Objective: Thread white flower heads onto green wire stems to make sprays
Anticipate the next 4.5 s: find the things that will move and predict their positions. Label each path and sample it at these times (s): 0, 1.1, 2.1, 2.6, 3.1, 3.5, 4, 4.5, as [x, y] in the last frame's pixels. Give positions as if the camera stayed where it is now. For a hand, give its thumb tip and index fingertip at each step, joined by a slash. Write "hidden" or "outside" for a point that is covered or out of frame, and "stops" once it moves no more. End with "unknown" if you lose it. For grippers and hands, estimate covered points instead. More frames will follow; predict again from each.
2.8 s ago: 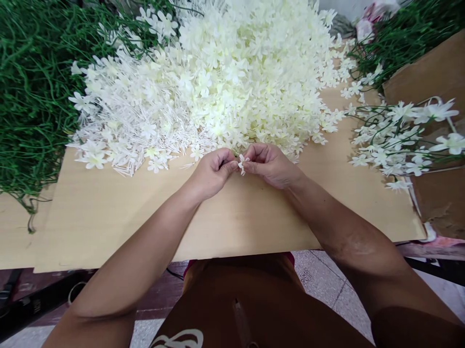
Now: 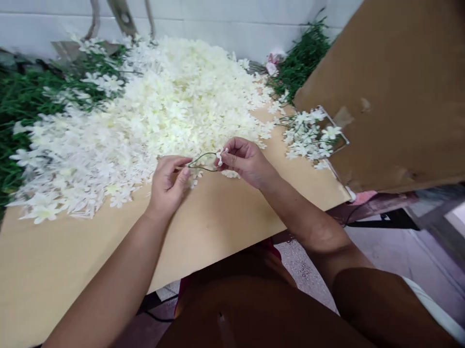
green wire stem with white blossom: [203, 160] [207, 203] [252, 161] [270, 144] stops
white flower head: [219, 158] [226, 182] hidden hidden hidden hidden hidden hidden
left hand: [191, 167]/[192, 163] [203, 183]/[217, 184] [208, 180]/[208, 188] [157, 159]/[163, 162] [169, 163]/[172, 159] [172, 164]/[175, 159] [168, 164]/[171, 163] [98, 165]/[79, 160]
right hand: [218, 155]/[225, 156] [226, 182]/[228, 182] [253, 151]/[248, 150] [197, 157]/[196, 147] [205, 136]/[187, 123] [233, 155]/[236, 139] [209, 152]/[207, 135] [135, 155]/[123, 149]

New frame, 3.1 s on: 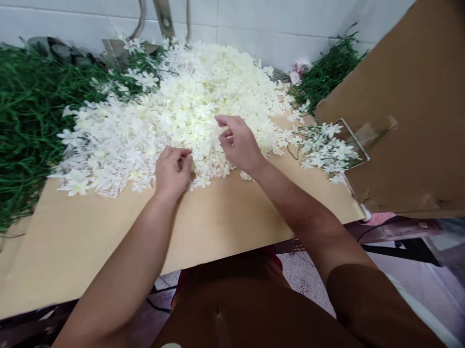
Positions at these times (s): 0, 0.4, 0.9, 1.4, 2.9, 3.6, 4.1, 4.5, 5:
thin white stamen pin: hidden hidden hidden hidden [210, 162] [227, 155] [232, 150] [225, 162] [235, 149]
left hand: [189, 157]/[192, 154] [192, 159]/[195, 154] [188, 158]/[191, 158] [131, 151]/[116, 144] [211, 163]/[208, 165] [193, 152]/[198, 145] [186, 139]/[188, 138] [210, 168]/[208, 177] [221, 180]/[220, 190]
right hand: [226, 136]/[212, 122] [249, 157]/[254, 142] [227, 151]/[227, 135] [161, 146]/[151, 140] [207, 170]/[214, 176] [224, 158]/[225, 160] [229, 155]/[234, 157] [220, 170]/[224, 167] [229, 149]/[236, 150]

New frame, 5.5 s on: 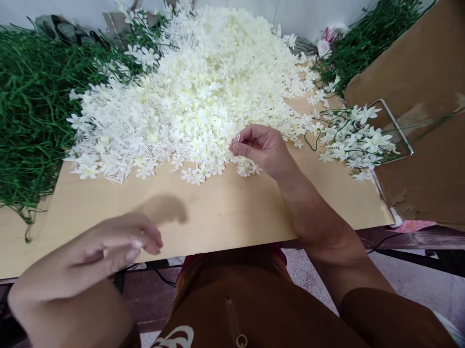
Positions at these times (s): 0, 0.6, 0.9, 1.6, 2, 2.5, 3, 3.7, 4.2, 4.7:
white flower head: [137, 244] [214, 162] [216, 165] [213, 163] [213, 163] [213, 162] [213, 162] [213, 167] [212, 168] [218, 162]
thin white stamen pin: [238, 139] [221, 162] [224, 152] [218, 157] [218, 159] [219, 158] [219, 156] hidden hidden hidden
left hand: [139, 253]/[162, 256] [221, 155]/[210, 159] [221, 160]/[211, 163] [212, 161]/[208, 163] [211, 160]/[208, 162] [213, 156]/[210, 159] [221, 159]/[212, 160] [218, 167]/[208, 166] [215, 170]/[210, 169] [177, 164]/[177, 161]
right hand: [227, 147]/[237, 148] [215, 174]/[223, 166] [215, 157]/[221, 156] [216, 161]/[216, 165] [215, 162]/[216, 167] [212, 160]/[221, 162] [207, 163]/[224, 159] [207, 175]/[222, 167] [205, 175]/[220, 168] [211, 168]/[226, 163]

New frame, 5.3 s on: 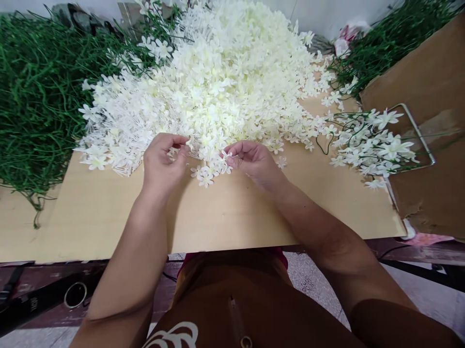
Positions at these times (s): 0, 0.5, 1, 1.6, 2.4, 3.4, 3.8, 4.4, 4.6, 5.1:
white flower head: [225, 156] [230, 157] [234, 155] [231, 156] [240, 151] [231, 158] [229, 162] [227, 164] [225, 166] [220, 169]
green wire stem: hidden hidden hidden hidden [227, 141] [223, 162] [223, 166] [220, 166] [219, 168] [217, 169]
left hand: [184, 148]/[187, 145] [158, 148]/[156, 139] [124, 127]/[123, 121] [151, 110]/[127, 112] [222, 172]/[224, 178] [232, 168]/[226, 176] [230, 166]/[224, 181] [229, 166]/[216, 183] [229, 168]/[215, 184] [226, 168]/[212, 179]
right hand: [221, 163]/[230, 159] [224, 160]/[234, 157] [224, 163]/[235, 157] [224, 167]/[235, 158] [241, 157]/[245, 152] [232, 158]/[236, 159] [229, 161]/[233, 162] [224, 172]/[233, 165] [221, 175]/[231, 167] [213, 172]/[228, 169]

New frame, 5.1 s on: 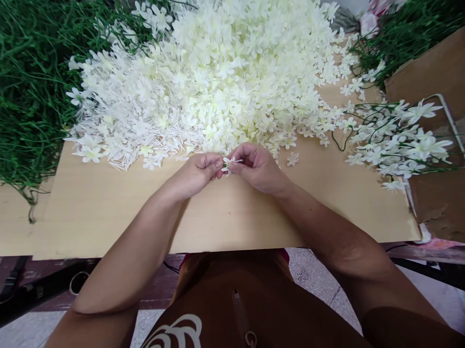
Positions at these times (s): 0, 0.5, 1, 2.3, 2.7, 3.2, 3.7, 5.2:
white flower head: [227, 165] [227, 164] [228, 158] [233, 160] [234, 164] [238, 156] [249, 169] [222, 224]
green wire stem: [223, 165] hidden hidden hidden [228, 164] [227, 161] [224, 155] [199, 197]
left hand: [234, 164]/[218, 176] [233, 163]/[219, 175] [232, 163]/[220, 173] [241, 159]/[223, 174] [234, 162]/[224, 175] [233, 155]/[228, 171] [214, 123]/[224, 163] [197, 178]/[200, 180]
right hand: [221, 169]/[236, 165] [217, 169]/[234, 164] [221, 164]/[234, 161] [230, 165]/[238, 159] [226, 170]/[239, 162] [229, 160]/[243, 156] [251, 175]/[251, 179] [202, 138]/[197, 145]

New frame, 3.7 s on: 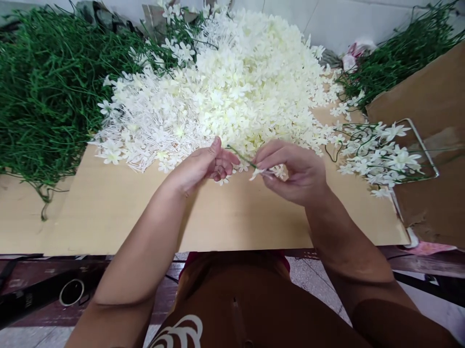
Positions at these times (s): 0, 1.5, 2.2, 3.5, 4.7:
white flower head: [258, 172] [229, 224] stops
green wire stem: [241, 158] [211, 197] [214, 194] stops
white flower head: hidden hidden [206, 157] [213, 146] [216, 148]
left hand: [233, 133]/[235, 167] [210, 181]/[211, 182] [198, 160]/[202, 158] [219, 145]/[210, 146] [227, 147]/[214, 145]
right hand: [261, 176]/[262, 177] [214, 146]/[209, 153] [214, 158]/[210, 159] [213, 140]/[223, 140] [218, 149]/[224, 151]

